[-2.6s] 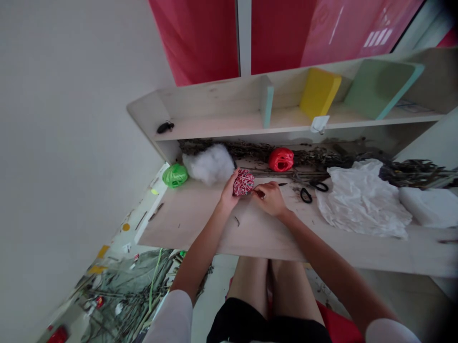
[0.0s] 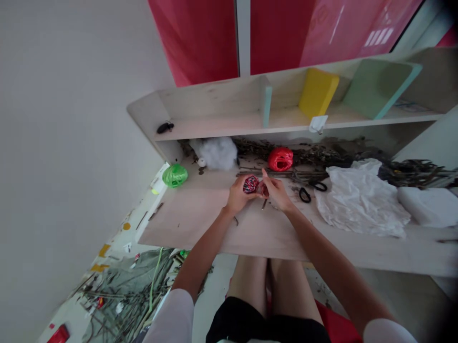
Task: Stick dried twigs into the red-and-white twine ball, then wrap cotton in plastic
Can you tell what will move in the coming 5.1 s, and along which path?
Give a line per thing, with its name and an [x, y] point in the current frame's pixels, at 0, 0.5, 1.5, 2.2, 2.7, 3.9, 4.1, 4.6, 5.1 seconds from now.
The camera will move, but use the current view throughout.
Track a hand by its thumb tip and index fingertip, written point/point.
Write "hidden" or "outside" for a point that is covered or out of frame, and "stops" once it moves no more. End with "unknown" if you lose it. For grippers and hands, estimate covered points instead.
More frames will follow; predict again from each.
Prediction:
red-and-white twine ball: [251, 185] [251, 185] [258, 197] [259, 201] [260, 203] [217, 177] [224, 177] [258, 191] [259, 197]
short reddish-brown twig: [265, 201] [269, 198] [270, 189] [267, 188] hidden hidden hidden hidden [287, 206]
left hand: [263, 196]/[255, 177] [263, 195]/[255, 177] [267, 195]/[263, 190] [260, 184]/[264, 193] [267, 195]/[266, 194] [205, 168]/[211, 166] [220, 166]/[220, 169] [268, 202]/[261, 184] [268, 201]/[261, 190]
right hand: [263, 173]/[260, 188] [266, 172]/[266, 183] [265, 178]/[261, 173] [266, 177]/[263, 172] [262, 178]/[262, 176] [262, 194]/[265, 204] [261, 195]/[264, 205] [273, 178]/[264, 192] [268, 186]/[267, 186]

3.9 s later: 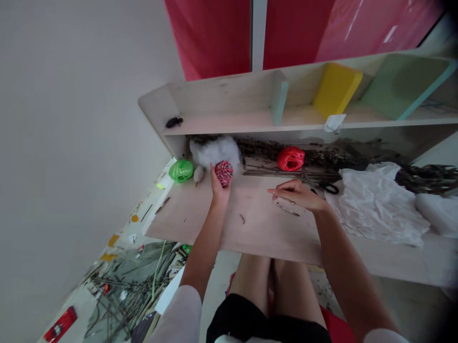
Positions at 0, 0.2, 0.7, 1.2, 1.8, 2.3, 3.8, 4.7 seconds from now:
red-and-white twine ball: [224, 173] [232, 174] [266, 190] [267, 196] [264, 191] [256, 184] [234, 173] [260, 185]
short reddish-brown twig: hidden hidden hidden [297, 207] [287, 177] [279, 192] [266, 198] [273, 192]
left hand: [212, 164]/[219, 162] [228, 163]/[228, 166] [276, 202]/[270, 183] [277, 201]/[270, 189] [272, 187]/[267, 181] [263, 180]/[261, 173] [236, 164]/[230, 164] [270, 194]/[265, 177]
right hand: [272, 193]/[274, 203] [272, 194]/[273, 204] [285, 178]/[274, 191] [278, 185]/[276, 185] [275, 173]/[276, 175] [275, 178]/[274, 171] [264, 183]/[265, 192] [271, 179]/[270, 193]

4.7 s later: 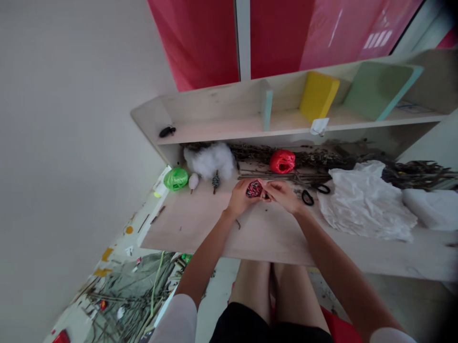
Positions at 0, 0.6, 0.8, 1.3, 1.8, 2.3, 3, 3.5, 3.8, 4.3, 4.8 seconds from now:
red-and-white twine ball: [254, 190] [260, 201] [265, 207] [257, 203] [244, 190] [236, 189] [231, 190] [226, 188] [232, 187] [231, 182] [246, 200]
short reddish-brown twig: [266, 195] [275, 186] [275, 185] [268, 180] [262, 177] [267, 189] [263, 188] [253, 188] [246, 175] [248, 183] [266, 209]
left hand: [265, 198]/[259, 182] [271, 208]/[265, 194] [274, 213]/[271, 200] [265, 195]/[265, 195] [241, 179]/[246, 178] [231, 175]/[241, 177] [226, 174]/[238, 181] [221, 173]/[234, 178] [225, 172]/[238, 176] [224, 172]/[233, 169] [243, 187]/[253, 186]
right hand: [262, 183]/[264, 197] [263, 182]/[270, 192] [262, 183]/[268, 191] [261, 183]/[262, 192] [267, 185]/[262, 177] [257, 188]/[256, 194] [257, 189]/[257, 192] [264, 183]/[261, 191] [270, 177]/[271, 184] [274, 173]/[274, 180] [254, 186]/[252, 193]

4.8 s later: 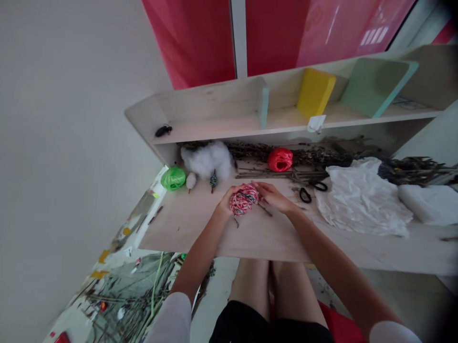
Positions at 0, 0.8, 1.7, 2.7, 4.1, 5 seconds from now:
short reddish-brown twig: [263, 208] [260, 189] [268, 186] [267, 183] [260, 185] [262, 185]
right hand: [252, 184]/[249, 192] [262, 176]/[263, 180] [276, 168]/[277, 175] [272, 173]/[271, 171] [272, 170]/[274, 185] [278, 165]/[274, 174]

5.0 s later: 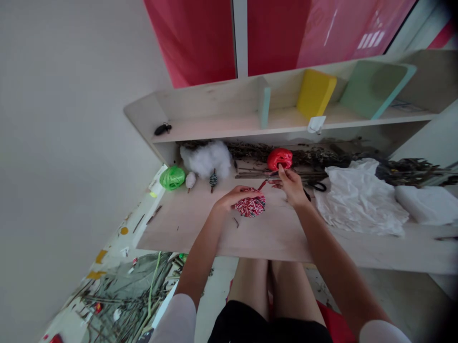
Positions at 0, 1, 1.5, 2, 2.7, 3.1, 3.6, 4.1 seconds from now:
red-and-white twine ball: [250, 202] [252, 205] [252, 206] [254, 199] [255, 193] [252, 190] stops
short reddish-brown twig: [263, 185] [267, 186] [267, 187] [261, 181] [264, 182] [259, 179] [262, 180] [255, 175]
left hand: [261, 195]/[261, 196] [265, 198]/[264, 200] [265, 199]/[264, 201] [266, 199]/[257, 194] [261, 199]/[258, 187] [257, 195]/[253, 184] [259, 197]/[255, 185] [258, 192]/[253, 182]

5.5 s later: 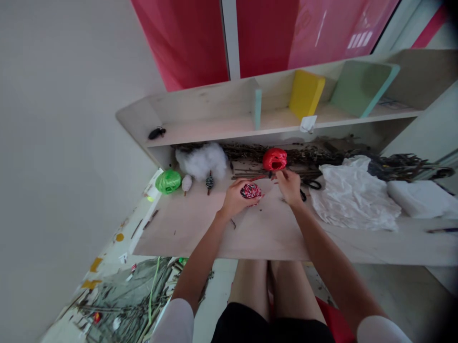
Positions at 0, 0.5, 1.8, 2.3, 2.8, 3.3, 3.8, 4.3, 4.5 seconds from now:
red-and-white twine ball: [250, 192] [242, 191] [237, 197] [237, 197] [241, 199] [232, 189] [241, 197] [240, 194] [238, 192]
short reddish-brown twig: [260, 177] hidden [248, 184] [250, 182] [255, 184] [242, 173] [256, 182] [270, 165] [282, 163]
left hand: [261, 198]/[254, 186] [253, 192]/[246, 183] [248, 196]/[244, 191] [247, 195]/[245, 190] [253, 195]/[250, 193] [236, 182]/[237, 181] [250, 192]/[252, 190] [244, 183]/[248, 183] [242, 183]/[245, 181]
right hand: [277, 173]/[273, 178] [283, 166]/[276, 174] [358, 149]/[341, 155] [257, 185]/[257, 191] [271, 175]/[274, 183] unknown

